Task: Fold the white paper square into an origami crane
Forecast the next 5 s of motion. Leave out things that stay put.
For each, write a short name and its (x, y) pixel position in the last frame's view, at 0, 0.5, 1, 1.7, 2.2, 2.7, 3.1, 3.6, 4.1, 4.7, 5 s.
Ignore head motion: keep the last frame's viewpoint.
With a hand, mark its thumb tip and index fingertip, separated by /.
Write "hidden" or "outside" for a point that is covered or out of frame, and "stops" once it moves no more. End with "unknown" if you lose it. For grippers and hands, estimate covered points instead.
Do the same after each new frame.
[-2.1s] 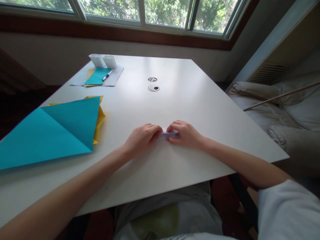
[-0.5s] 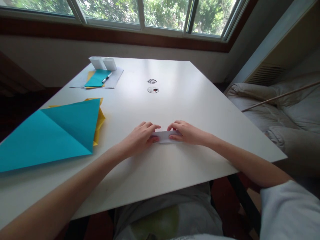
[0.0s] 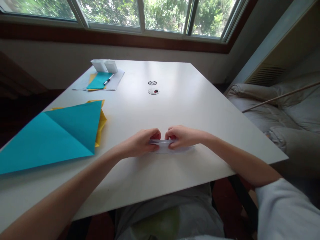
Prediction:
white folded origami paper: (163, 145) (161, 123) (162, 132) (162, 135) (160, 132) (156, 133) (157, 135) (157, 135) (164, 135) stops
left hand: (155, 146)/(157, 142) (160, 129)/(158, 127) (161, 129)/(162, 128) (163, 132)/(163, 128) (159, 129)/(161, 124) (157, 129)/(157, 125) (158, 131)/(157, 128) (157, 129)/(156, 128) (162, 133)/(166, 125) (161, 128)/(163, 129) (161, 129)/(161, 132)
right hand: (170, 147)/(168, 145) (164, 127)/(170, 129) (165, 129)/(165, 130) (165, 133)/(167, 131) (166, 128)/(163, 126) (169, 136)/(161, 132) (170, 138)/(161, 135) (166, 140)/(160, 137) (165, 128)/(166, 127) (166, 126)/(171, 125) (167, 125)/(172, 125)

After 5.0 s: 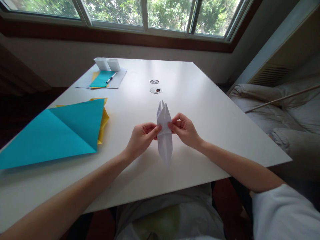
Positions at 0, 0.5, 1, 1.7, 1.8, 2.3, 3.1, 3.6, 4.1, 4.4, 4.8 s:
white folded origami paper: (165, 133) (163, 132) (164, 131) (168, 142) (167, 138) (171, 127) (168, 136) (169, 135) (169, 134) (168, 136) (166, 139)
left hand: (164, 128)/(163, 131) (163, 126)/(163, 129) (164, 128)/(162, 130) (169, 136)/(167, 139) (167, 134)/(166, 136) (159, 126)/(164, 121) (168, 148)/(167, 140) (170, 149)/(173, 143) (168, 146)/(173, 142) (163, 131)/(161, 125) (163, 134)/(163, 132)
right hand: (169, 124)/(175, 124) (167, 129)/(166, 126) (167, 128)/(165, 126) (172, 119)/(170, 124) (171, 124)/(168, 126) (174, 129)/(169, 125) (172, 129)/(168, 126) (171, 129)/(171, 119) (172, 131)/(171, 128) (171, 131)/(170, 128) (170, 136)/(168, 132)

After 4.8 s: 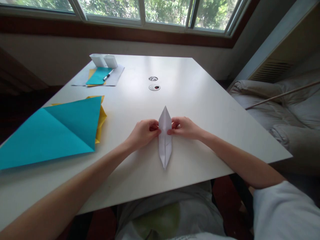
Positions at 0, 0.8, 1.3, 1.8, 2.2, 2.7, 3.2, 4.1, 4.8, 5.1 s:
white folded origami paper: (165, 137) (168, 147) (167, 146) (166, 147) (162, 149) (167, 148) (168, 148) (171, 148) (169, 126) (168, 127)
left hand: (162, 131)/(162, 130) (160, 136)/(164, 138) (158, 136)/(160, 137) (158, 139)/(159, 140) (158, 139)/(156, 142) (159, 140)/(157, 143) (159, 143)/(158, 144) (160, 146)/(165, 144) (162, 130)/(165, 126) (156, 132)/(164, 127)
right hand: (169, 133)/(167, 130) (170, 135)/(167, 136) (171, 134)/(170, 134) (171, 137)/(169, 138) (171, 138)/(169, 136) (171, 137)/(171, 140) (173, 137)/(172, 140) (173, 141)/(170, 140) (172, 127)/(176, 121) (175, 130)/(171, 125)

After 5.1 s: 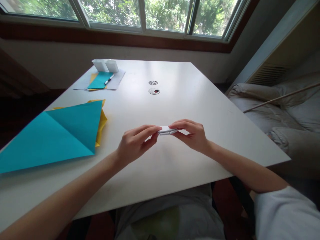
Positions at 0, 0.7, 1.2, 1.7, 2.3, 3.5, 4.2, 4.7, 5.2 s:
white folded origami paper: (167, 131) (168, 128) (160, 126) (163, 133) (166, 124) (161, 119) (163, 121) (167, 143) (165, 143)
left hand: (156, 136)/(163, 131) (160, 137)/(161, 126) (158, 129)/(156, 127) (161, 134)/(159, 131) (163, 135)/(163, 132) (162, 129)/(164, 125) (160, 132)/(161, 131) (155, 139)/(164, 135) (155, 139)/(161, 130)
right hand: (173, 134)/(170, 129) (176, 131)/(170, 132) (171, 133)/(167, 120) (167, 135)/(166, 135) (170, 130)/(169, 127) (167, 133)/(168, 130) (170, 130)/(167, 129) (174, 134)/(168, 127) (173, 135)/(167, 132)

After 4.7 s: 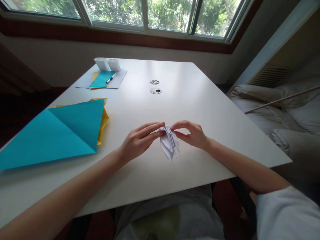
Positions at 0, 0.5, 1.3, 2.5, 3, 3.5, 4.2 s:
white folded origami paper: (169, 142) (167, 142) (167, 122) (165, 124) (163, 124) (164, 125) (167, 134)
left hand: (157, 138)/(166, 135) (157, 138)/(164, 130) (166, 133)/(163, 128) (166, 136)/(166, 134) (166, 135)/(167, 131) (167, 136)/(167, 133) (164, 133)/(163, 128)
right hand: (176, 134)/(171, 127) (175, 135)/(170, 131) (170, 131)/(169, 129) (169, 134)/(168, 133) (170, 132)/(168, 115) (170, 131)/(168, 122) (169, 131)/(170, 129)

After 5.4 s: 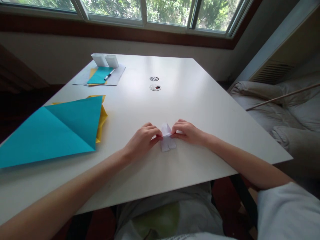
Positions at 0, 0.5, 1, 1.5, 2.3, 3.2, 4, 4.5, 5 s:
white folded origami paper: (167, 138) (167, 138) (168, 139) (168, 140) (169, 141) (168, 142) stops
left hand: (162, 137)/(162, 139) (161, 142)/(161, 144) (159, 147)/(162, 147) (157, 150)/(163, 148) (162, 141)/(164, 142) (163, 144)/(164, 146) (161, 149)/(161, 151) (167, 149)/(166, 146) (168, 154)/(164, 146)
right hand: (172, 137)/(173, 137) (174, 138)/(173, 140) (178, 143)/(172, 141) (179, 141)/(174, 141) (175, 140)/(173, 140) (177, 143)/(174, 144) (179, 148)/(175, 147) (172, 151)/(172, 146) (174, 151)/(179, 148)

